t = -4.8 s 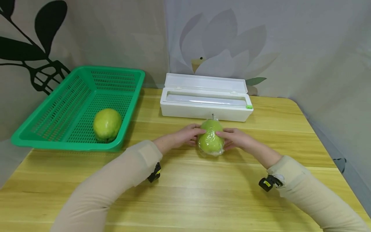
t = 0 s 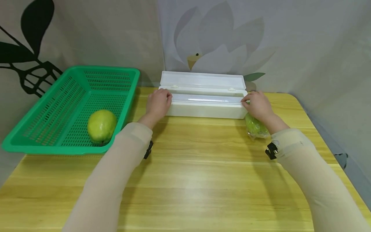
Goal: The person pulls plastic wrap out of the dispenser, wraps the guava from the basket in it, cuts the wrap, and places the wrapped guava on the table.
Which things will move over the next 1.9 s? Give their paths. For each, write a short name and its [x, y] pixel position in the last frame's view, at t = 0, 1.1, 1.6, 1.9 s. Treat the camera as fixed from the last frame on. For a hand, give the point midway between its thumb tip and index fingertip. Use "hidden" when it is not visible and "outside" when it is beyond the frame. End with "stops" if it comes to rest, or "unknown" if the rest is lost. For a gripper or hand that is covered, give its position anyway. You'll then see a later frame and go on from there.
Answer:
left hand: [167, 97] [166, 94] [166, 92] [166, 89]
right hand: [239, 103] [238, 98] [238, 94] [237, 93]

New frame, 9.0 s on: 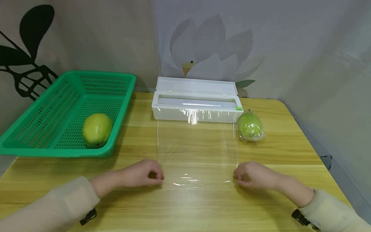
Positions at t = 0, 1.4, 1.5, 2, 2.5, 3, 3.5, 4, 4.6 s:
oval yellow-green guava: [97, 130] [97, 130] [97, 130] [99, 129] [102, 129] [102, 125] [97, 107] [113, 99] [157, 107]
left hand: [158, 184] [151, 156] [148, 145] [96, 120] [94, 124] [96, 120] [91, 100] [108, 92] [151, 100]
right hand: [237, 183] [227, 168] unknown

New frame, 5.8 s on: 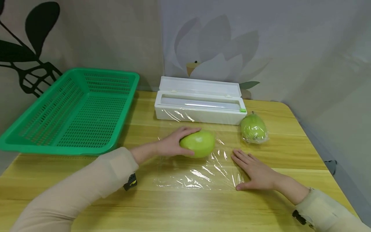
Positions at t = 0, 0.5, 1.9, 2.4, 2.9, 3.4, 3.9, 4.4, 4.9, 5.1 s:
oval yellow-green guava: [198, 144] [199, 150] [198, 153] [198, 153] [198, 153] [198, 153] [198, 153] [198, 153] [197, 150] [197, 148]
clear plastic wrap sheet: [199, 160] [199, 160] [199, 160] [197, 155] [197, 155] [198, 154] [197, 151] [196, 150] [196, 147] [196, 145]
left hand: [195, 141] [195, 148] [159, 178] [154, 179] [156, 182] [154, 177] [155, 176] [156, 171] [155, 163] [156, 157]

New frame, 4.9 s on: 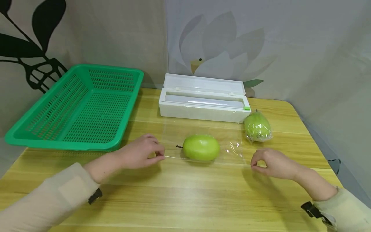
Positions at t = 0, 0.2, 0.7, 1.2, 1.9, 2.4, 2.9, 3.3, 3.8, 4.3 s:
oval yellow-green guava: [201, 148] [201, 146] [201, 140] [201, 137] [200, 136] [200, 135] [200, 137] [200, 138] [202, 136] [201, 133]
clear plastic wrap sheet: [204, 143] [204, 141] [205, 135] [204, 133] [204, 133] [203, 133] [203, 134] [203, 134] [203, 132] [202, 129]
left hand: [159, 159] [160, 154] [163, 141] [165, 128] [164, 124] [163, 124] [163, 124] [162, 122] [191, 140] [192, 133]
right hand: [248, 168] [249, 164] [249, 151] [247, 141] [246, 133] [242, 131] unknown

